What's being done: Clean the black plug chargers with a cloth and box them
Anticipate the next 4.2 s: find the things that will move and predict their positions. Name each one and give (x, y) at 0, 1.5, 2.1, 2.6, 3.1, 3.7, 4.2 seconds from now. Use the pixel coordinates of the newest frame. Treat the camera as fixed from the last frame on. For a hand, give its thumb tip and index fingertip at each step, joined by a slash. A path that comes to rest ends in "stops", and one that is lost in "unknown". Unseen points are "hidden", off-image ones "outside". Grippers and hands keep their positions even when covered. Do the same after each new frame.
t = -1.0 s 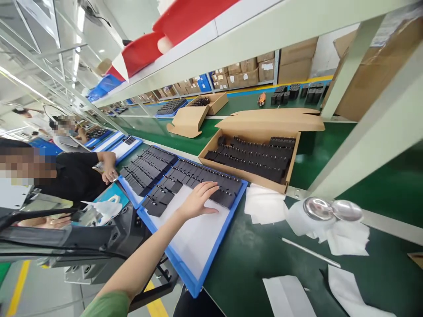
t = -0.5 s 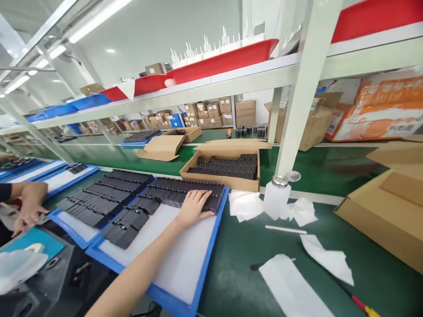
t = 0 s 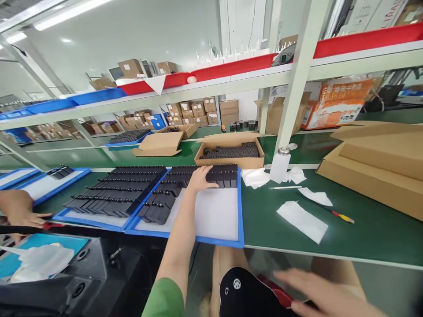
row of black plug chargers: (202, 180) (213, 179) (285, 220) (292, 225) (292, 220) stops
white cleaning cloth: (302, 221) (302, 221) (302, 221) (302, 221) (302, 221) (304, 189) (339, 204)
left hand: (214, 177)/(212, 168) (219, 181)/(212, 175) (285, 235)/(273, 215) (293, 238)/(279, 216) (292, 239)/(279, 209) (269, 231)/(257, 200) (267, 223)/(263, 203)
right hand: (291, 267)/(286, 249) (221, 184)/(224, 173) (289, 228)/(289, 210) (303, 235)/(301, 214) (305, 235)/(298, 202) (308, 188)/(313, 192) (346, 194)/(333, 195)

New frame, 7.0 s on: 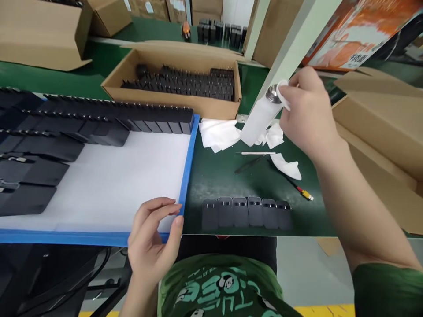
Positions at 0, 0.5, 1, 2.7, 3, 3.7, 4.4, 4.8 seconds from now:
black plug charger: (255, 212) (255, 212) (255, 212) (255, 212) (255, 212) (256, 205) (256, 209) (256, 203)
white cleaning cloth: (284, 92) (287, 95) (287, 92) (304, 86) (286, 130) (254, 213) (293, 219) (260, 212)
left hand: (178, 215)/(182, 207) (183, 213)/(189, 207) (186, 211)/(192, 207) (193, 214)/(193, 205) (220, 232)/(215, 188) (226, 221)/(227, 195) stops
right hand: (296, 102)/(281, 107) (300, 100)/(291, 102) (297, 100)/(295, 100) (311, 83)/(295, 93) unknown

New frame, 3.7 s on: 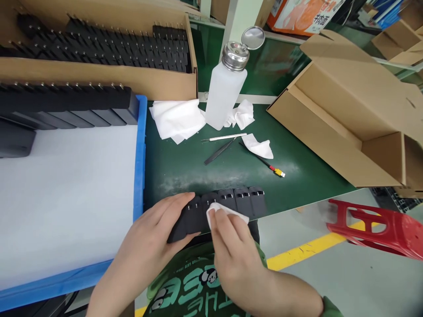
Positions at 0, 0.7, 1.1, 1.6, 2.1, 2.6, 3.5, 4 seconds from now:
black plug charger: (228, 200) (228, 205) (227, 197) (226, 204) (229, 204) (229, 204) (226, 210) (226, 210)
white cleaning cloth: (223, 212) (265, 209) (230, 209) (234, 205) (281, 206) (270, 204) (221, 261) (244, 198)
left hand: (195, 227)/(193, 196) (198, 231)/(193, 195) (196, 229)/(194, 197) (197, 231)/(193, 198) (197, 229)/(193, 196) (197, 228)/(192, 196) (179, 240)/(153, 190) (196, 276)/(201, 245)
right hand: (223, 233)/(208, 215) (272, 220)/(259, 196) (229, 229)/(217, 209) (237, 224)/(227, 206) (286, 211)/(278, 198) (280, 218)/(268, 207) (242, 256)/(217, 255) (240, 188)/(205, 198)

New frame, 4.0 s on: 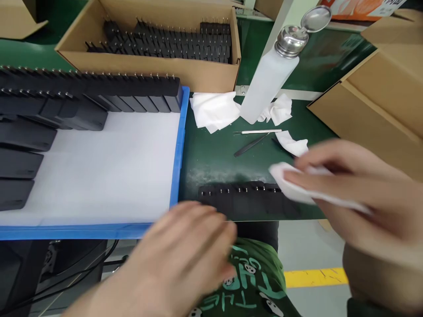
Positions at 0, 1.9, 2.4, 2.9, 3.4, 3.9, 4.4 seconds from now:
row of black plug chargers: (248, 202) (248, 199) (245, 201) (254, 198) stops
white cleaning cloth: (294, 182) (304, 214) (227, 240) (272, 212) (271, 204) (287, 208) (310, 189)
left hand: (226, 253)/(234, 225) (212, 219)/(214, 170) (214, 217)/(207, 167) (250, 200)/(254, 181) (247, 200)/(254, 180) (251, 205)/(253, 174) (256, 203)/(260, 180)
right hand: (286, 173)/(250, 176) (315, 222)/(299, 204) (252, 248)/(229, 233) (284, 226)/(265, 208) (285, 228)/(266, 209) (302, 224)/(283, 207) (329, 204)/(322, 186)

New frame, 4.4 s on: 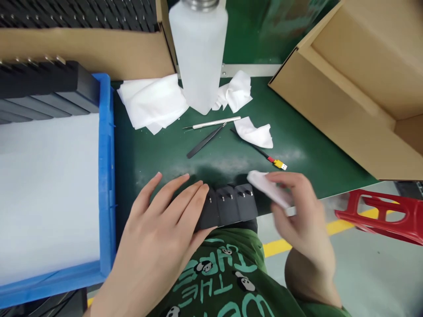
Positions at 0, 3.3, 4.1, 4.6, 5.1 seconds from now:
row of black plug chargers: (206, 208) (184, 229) stops
black plug charger: (210, 208) outside outside outside outside
white cleaning cloth: (268, 187) (222, 292) stops
black tweezers: (206, 141) outside outside outside outside
left hand: (207, 218)/(208, 189) outside outside outside outside
right hand: (287, 202)/(276, 186) outside unknown

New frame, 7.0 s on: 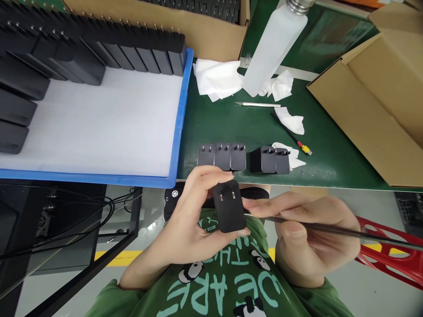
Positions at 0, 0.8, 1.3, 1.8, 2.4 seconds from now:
right hand: (279, 228)/(289, 215) (275, 224)/(287, 212) (274, 225)/(283, 215) (276, 223)/(280, 217) (284, 226)/(291, 215)

